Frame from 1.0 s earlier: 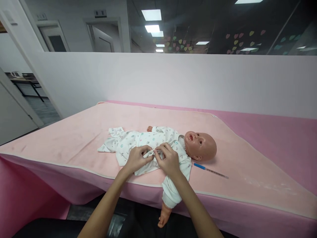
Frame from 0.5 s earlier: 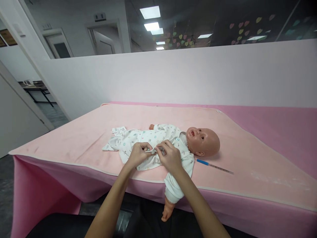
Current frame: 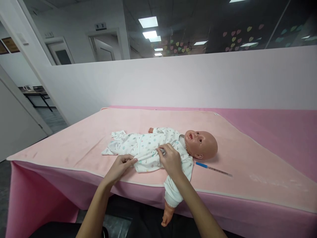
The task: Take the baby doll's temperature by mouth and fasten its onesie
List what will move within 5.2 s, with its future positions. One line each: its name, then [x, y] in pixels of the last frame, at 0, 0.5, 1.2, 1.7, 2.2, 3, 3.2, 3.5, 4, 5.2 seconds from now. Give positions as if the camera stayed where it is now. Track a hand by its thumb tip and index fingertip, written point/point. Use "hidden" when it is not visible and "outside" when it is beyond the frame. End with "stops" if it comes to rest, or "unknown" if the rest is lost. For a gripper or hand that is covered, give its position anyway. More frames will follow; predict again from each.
glass thermometer with blue cap: [213, 169] [213, 169] [211, 167] [217, 168] [187, 149] [178, 120] [165, 135] [165, 137] [197, 112] [179, 138]
left hand: [138, 158]/[136, 165] [144, 156]/[143, 153] [138, 144]/[138, 145] stops
right hand: [159, 149]/[158, 150] [162, 147]/[161, 149] [220, 169]/[219, 167] [236, 169]/[235, 180] [203, 136]/[215, 154] [177, 118]/[190, 129] [176, 121]/[188, 129] [176, 119]/[187, 132] [187, 120]/[200, 131] [189, 121]/[203, 133]

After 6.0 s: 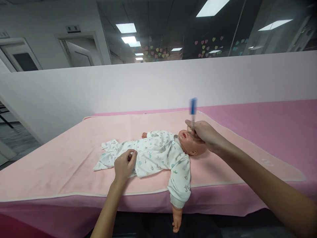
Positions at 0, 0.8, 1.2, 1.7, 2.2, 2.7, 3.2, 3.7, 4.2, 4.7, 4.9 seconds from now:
glass thermometer with blue cap: [193, 115] [179, 133] [197, 139] [204, 163] stops
white patterned baby onesie: [149, 155] [149, 155] [149, 155] [142, 153] [144, 154] [143, 154] [144, 155] [145, 155] [145, 155] [139, 156] [139, 156]
left hand: [135, 153]/[136, 154] [136, 153]/[136, 155] [136, 153]/[136, 155] [166, 140]/[166, 140] [171, 144]/[173, 143] [166, 143]/[167, 141] [168, 145]/[168, 143] [169, 146]/[170, 144] [169, 146]/[170, 144] [161, 149]/[162, 145] [162, 153]/[163, 149]
right hand: [184, 122]/[198, 133] [184, 123]/[197, 136] [195, 133]/[206, 146] [212, 151]/[218, 158] [173, 145]/[167, 137] [173, 144]/[169, 139] [173, 146]/[171, 140] [174, 144]/[174, 136] [174, 143]/[172, 138] [177, 144]/[174, 141] [173, 149]/[167, 142]

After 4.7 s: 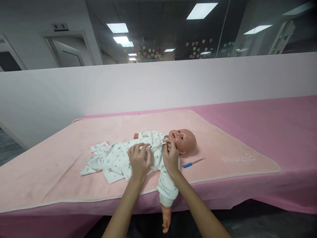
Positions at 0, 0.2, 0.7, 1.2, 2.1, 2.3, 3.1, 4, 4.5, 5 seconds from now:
white patterned baby onesie: [129, 159] [128, 159] [128, 158] [128, 158] [128, 159] [128, 159] [127, 159] [122, 159] [135, 150] [136, 151]
left hand: [150, 150]/[151, 146] [151, 154]/[153, 150] [150, 153]/[152, 152] [148, 152]/[151, 152] [150, 154]/[152, 155] [149, 154]/[152, 154] [149, 155]/[151, 155] [148, 155]/[145, 154] [137, 159]/[141, 158] [136, 159]/[140, 155]
right hand: [166, 144]/[164, 141] [161, 149]/[156, 143] [155, 153]/[150, 149] [154, 152]/[149, 149] [155, 154]/[150, 153] [155, 153]/[150, 152] [154, 152]/[150, 152] [156, 151]/[153, 153] [141, 159]/[138, 153] [140, 159]/[137, 156]

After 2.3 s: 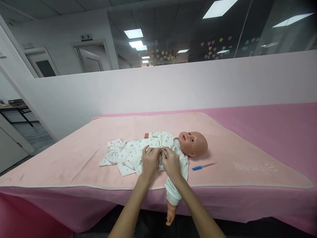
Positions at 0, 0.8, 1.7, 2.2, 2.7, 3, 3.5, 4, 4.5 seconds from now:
white patterned baby onesie: [140, 155] [139, 154] [135, 154] [147, 147] [148, 148] [148, 148] [148, 150] [151, 158] [151, 156]
left hand: [159, 152]/[162, 153] [159, 153]/[161, 153] [157, 153]/[155, 152] [148, 156]/[151, 155] [147, 156]/[150, 152] [147, 157]/[150, 155] [144, 157]/[143, 154] [153, 146]/[156, 145] unknown
right hand: [164, 152]/[160, 151] [163, 151]/[160, 150] [165, 150]/[163, 151] [151, 156]/[149, 151] [150, 156]/[148, 153] [150, 155]/[149, 155] [153, 154]/[151, 152] [223, 168]/[221, 162] [218, 161]/[216, 162]

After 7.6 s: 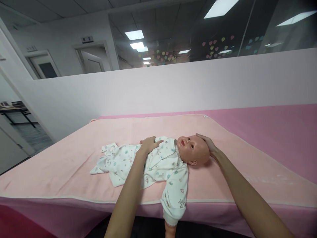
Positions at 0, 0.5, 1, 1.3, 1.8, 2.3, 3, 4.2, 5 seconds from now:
glass thermometer with blue cap: hidden hidden hidden hidden hidden [177, 140] [202, 173] [204, 178] [204, 178]
left hand: [163, 141]/[157, 143] [162, 140]/[158, 140] [175, 152]/[172, 150] [163, 134]/[163, 140] [157, 133]/[159, 137] [173, 148]/[170, 150] [172, 152]/[172, 147] [170, 151]/[172, 147] [165, 147]/[169, 144]
right hand: [195, 135]/[189, 140] [197, 134]/[190, 137] [198, 134]/[191, 137] [201, 127]/[197, 130] [171, 137]/[172, 141] [199, 141]/[195, 145] [208, 166]/[208, 166] [172, 150]/[169, 148] [172, 149]/[169, 149]

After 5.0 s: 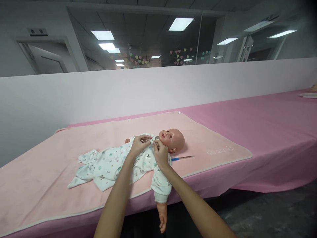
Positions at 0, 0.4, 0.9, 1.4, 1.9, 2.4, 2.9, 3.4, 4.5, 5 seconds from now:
white patterned baby onesie: [138, 163] [137, 163] [137, 163] [132, 169] [122, 163] [123, 164] [123, 164] [123, 164] [121, 164] [119, 165]
left hand: [149, 142]/[152, 139] [150, 142]/[152, 140] [150, 143]/[154, 139] [147, 148]/[149, 143] [148, 158]/[149, 152] [148, 156]/[149, 150] [148, 156]/[147, 154] [148, 156]/[148, 154] [145, 156]/[144, 157] [142, 154]/[141, 153]
right hand: [155, 143]/[152, 144] [155, 143]/[151, 143] [156, 143]/[153, 143] [151, 148]/[146, 142] [153, 154]/[149, 153] [153, 152]/[149, 153] [153, 151]/[149, 152] [153, 152]/[149, 152] [149, 152]/[145, 153] [148, 151]/[145, 151]

